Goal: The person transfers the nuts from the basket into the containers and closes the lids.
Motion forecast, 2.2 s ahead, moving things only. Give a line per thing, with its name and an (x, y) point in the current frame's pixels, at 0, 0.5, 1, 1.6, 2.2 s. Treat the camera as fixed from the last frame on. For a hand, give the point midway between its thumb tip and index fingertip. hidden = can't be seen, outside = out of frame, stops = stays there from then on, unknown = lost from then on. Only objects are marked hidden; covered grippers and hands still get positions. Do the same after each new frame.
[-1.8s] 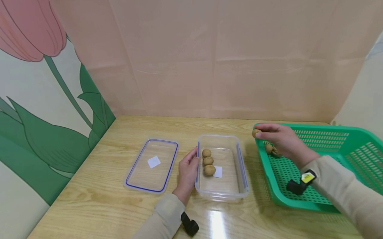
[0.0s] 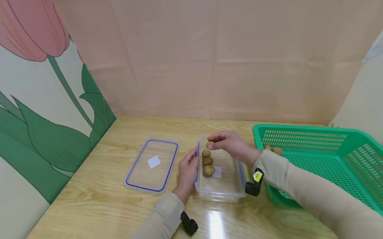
small walnut: (210, 145) (205, 152) stops
right hand: (215, 143) (210, 151) (208, 154) (214, 141) unknown

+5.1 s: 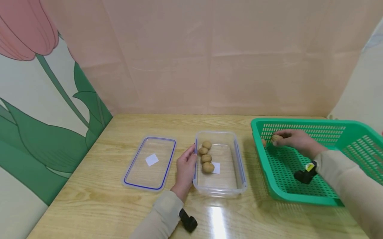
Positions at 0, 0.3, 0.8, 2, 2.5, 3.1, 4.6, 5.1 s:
large wrinkled walnut: (277, 139) (278, 135) (274, 127) (255, 124) (240, 127) (218, 135) (204, 154) (204, 154)
right hand: (280, 138) (281, 135) (278, 126) (260, 122) (244, 125) (223, 134) (211, 143) unknown

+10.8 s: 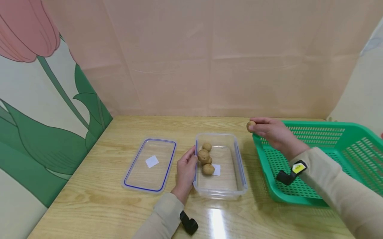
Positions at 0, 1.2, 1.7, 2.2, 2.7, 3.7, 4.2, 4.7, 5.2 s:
small round walnut: (251, 126) (216, 145) (207, 160) (201, 172) (201, 173) (201, 187) stops
left hand: (203, 151) (203, 151) (203, 150) (203, 151) (203, 151) (203, 151) (201, 139) (217, 136) (216, 134)
right hand: (258, 124) (222, 145) (213, 160) (208, 173) (207, 175) (209, 164) (236, 131) (241, 133) (243, 135)

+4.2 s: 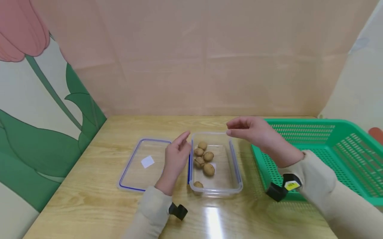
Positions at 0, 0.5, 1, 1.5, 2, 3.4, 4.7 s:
clear plastic lid with blue seal: (146, 165) (146, 165) (146, 165) (146, 165) (146, 165) (146, 170) (181, 142)
left hand: (198, 138) (214, 135) (213, 133) (191, 134) (162, 140) (129, 169) (162, 143)
right hand: (233, 130) (238, 132) (239, 134) (204, 138) (171, 144) (174, 164) (215, 137)

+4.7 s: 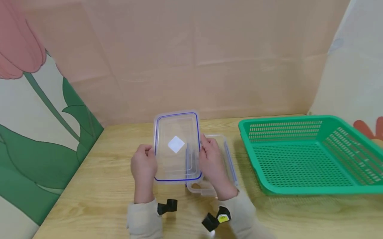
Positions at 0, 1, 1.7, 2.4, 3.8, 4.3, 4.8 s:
clear plastic lid with blue seal: (177, 147) (205, 130) (205, 134) (205, 150) (210, 160) (211, 161) (211, 163)
left hand: (158, 148) (186, 138) (182, 138) (187, 149) (194, 159) stops
right hand: (208, 140) (239, 134) (243, 135) (236, 144) (240, 159) stops

